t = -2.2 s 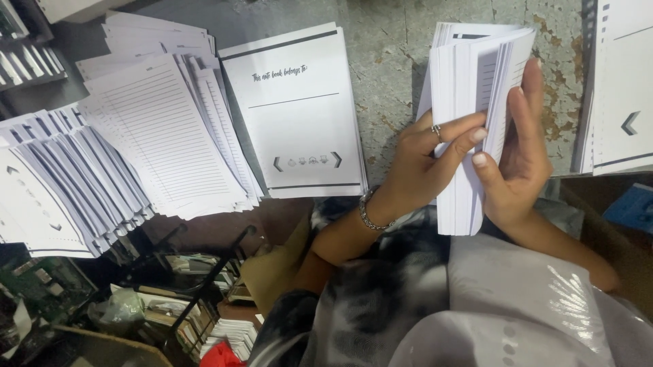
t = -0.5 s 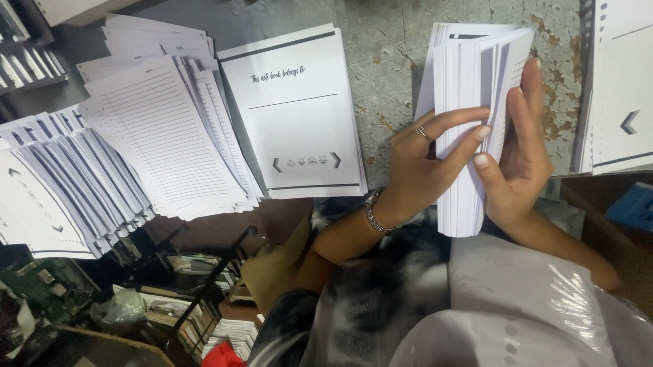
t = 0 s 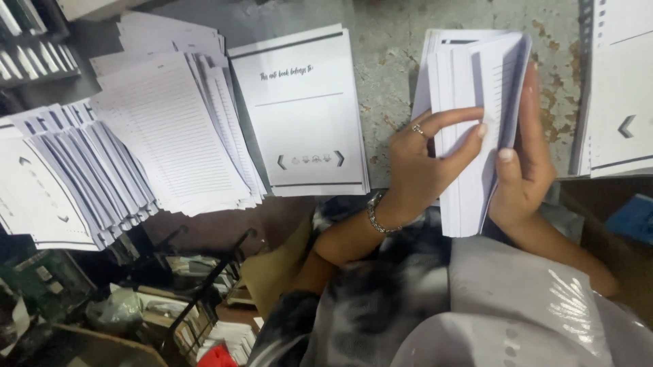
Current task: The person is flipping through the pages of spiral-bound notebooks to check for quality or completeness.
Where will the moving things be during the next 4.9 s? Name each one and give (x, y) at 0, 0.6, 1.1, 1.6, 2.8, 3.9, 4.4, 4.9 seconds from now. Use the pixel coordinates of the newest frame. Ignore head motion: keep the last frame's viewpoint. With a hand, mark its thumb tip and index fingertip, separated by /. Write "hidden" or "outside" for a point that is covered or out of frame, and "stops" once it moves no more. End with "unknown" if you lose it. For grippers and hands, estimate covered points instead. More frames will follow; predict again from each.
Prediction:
left hand: (480, 128)/(481, 115) (478, 139)/(467, 98) (470, 134)/(486, 111) (476, 140)/(481, 114) (478, 140)/(483, 114) (474, 137)/(471, 91) (479, 136)/(482, 123) (480, 138)/(480, 121)
right hand: (505, 150)/(529, 93) (478, 148)/(579, 103) (498, 159)/(517, 101) (488, 152)/(511, 102) stops

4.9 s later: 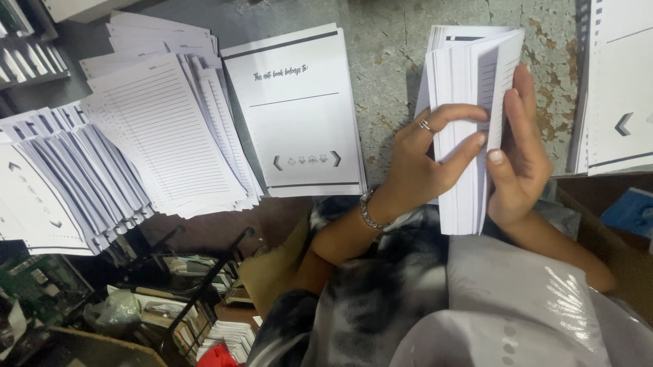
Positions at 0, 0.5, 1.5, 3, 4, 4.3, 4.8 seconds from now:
bundle of punched notebook pages with printed title sheet: (471, 127) (468, 127) (468, 127) (465, 127) (465, 128) (465, 129) (463, 140)
left hand: (480, 135)/(480, 117) (469, 132)/(480, 111) (475, 133)/(482, 113) (479, 137)/(478, 123) (477, 136)/(477, 123) (478, 137)/(478, 127) (482, 140)/(478, 136)

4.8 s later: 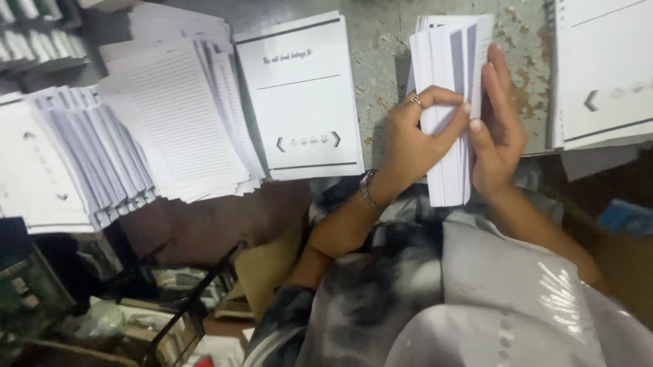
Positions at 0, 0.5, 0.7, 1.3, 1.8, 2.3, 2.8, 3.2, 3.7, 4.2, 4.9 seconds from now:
bundle of punched notebook pages with printed title sheet: (449, 107) (444, 124) (444, 126) (446, 123) (441, 126) (447, 112) (450, 104) (452, 104) (471, 102) (461, 105) (451, 167)
left hand: (465, 107)/(462, 105) (458, 101)/(452, 96) (460, 120)/(453, 112) (455, 132)/(441, 102) (463, 112)/(469, 93) (467, 113)/(465, 88) (462, 111)/(465, 86) (462, 109)/(465, 87) (455, 111)/(448, 67) (450, 110)/(467, 97) (386, 177)/(384, 161)
right hand: (474, 118)/(488, 68) (463, 135)/(510, 62) (468, 125)/(512, 62) (462, 117)/(507, 53) (474, 127)/(486, 63) (481, 126)/(492, 67) (478, 118)/(492, 62) (487, 117)/(501, 53) (516, 116)/(517, 70) (525, 95)/(520, 60) (490, 161)/(504, 124)

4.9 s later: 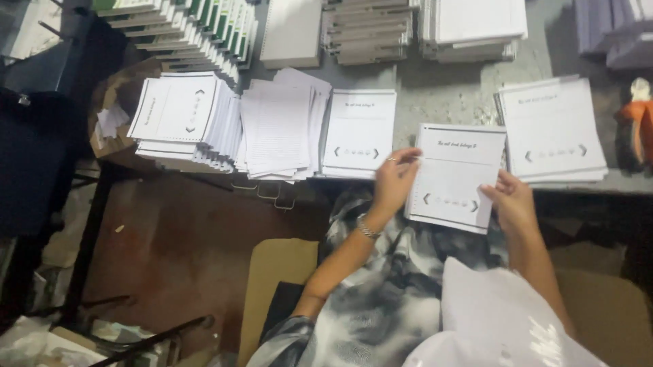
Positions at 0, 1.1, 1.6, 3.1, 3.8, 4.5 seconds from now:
bundle of punched notebook pages with printed title sheet: (456, 176) (465, 159) (464, 157) (458, 160) (430, 181) (408, 191)
left hand: (417, 163)/(418, 152) (424, 161)/(421, 148) (411, 158)/(407, 138) (405, 164)/(407, 149) (388, 189)/(395, 179) (367, 199)/(360, 178)
right hand: (480, 187)/(488, 168) (505, 167)/(511, 168) (501, 169)/(502, 154) (494, 173)/(511, 153) (483, 203)/(474, 182) (466, 207)/(455, 189)

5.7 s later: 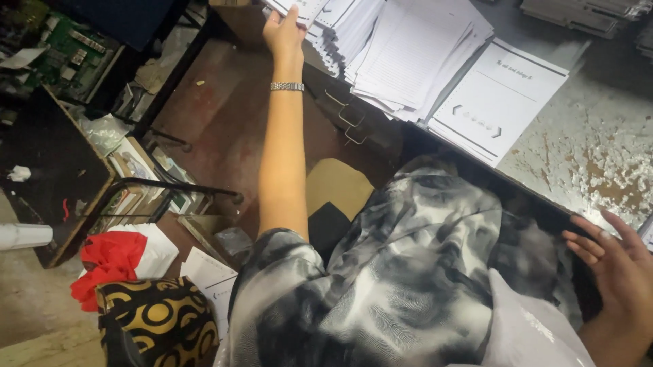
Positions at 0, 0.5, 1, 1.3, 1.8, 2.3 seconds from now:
bundle of punched notebook pages with printed title sheet: (297, 7) (299, 14) (296, 12) (297, 9) outside outside
left hand: (295, 6)/(294, 4) (298, 13)/(299, 9) (298, 12)/(298, 12) (299, 11)/(300, 15) (296, 15)/(300, 22) (579, 187)/(594, 186)
right hand: (601, 235)/(603, 214) (595, 234)/(597, 211) (600, 234)/(600, 212) (596, 230)/(600, 210) (615, 238)/(619, 222) outside

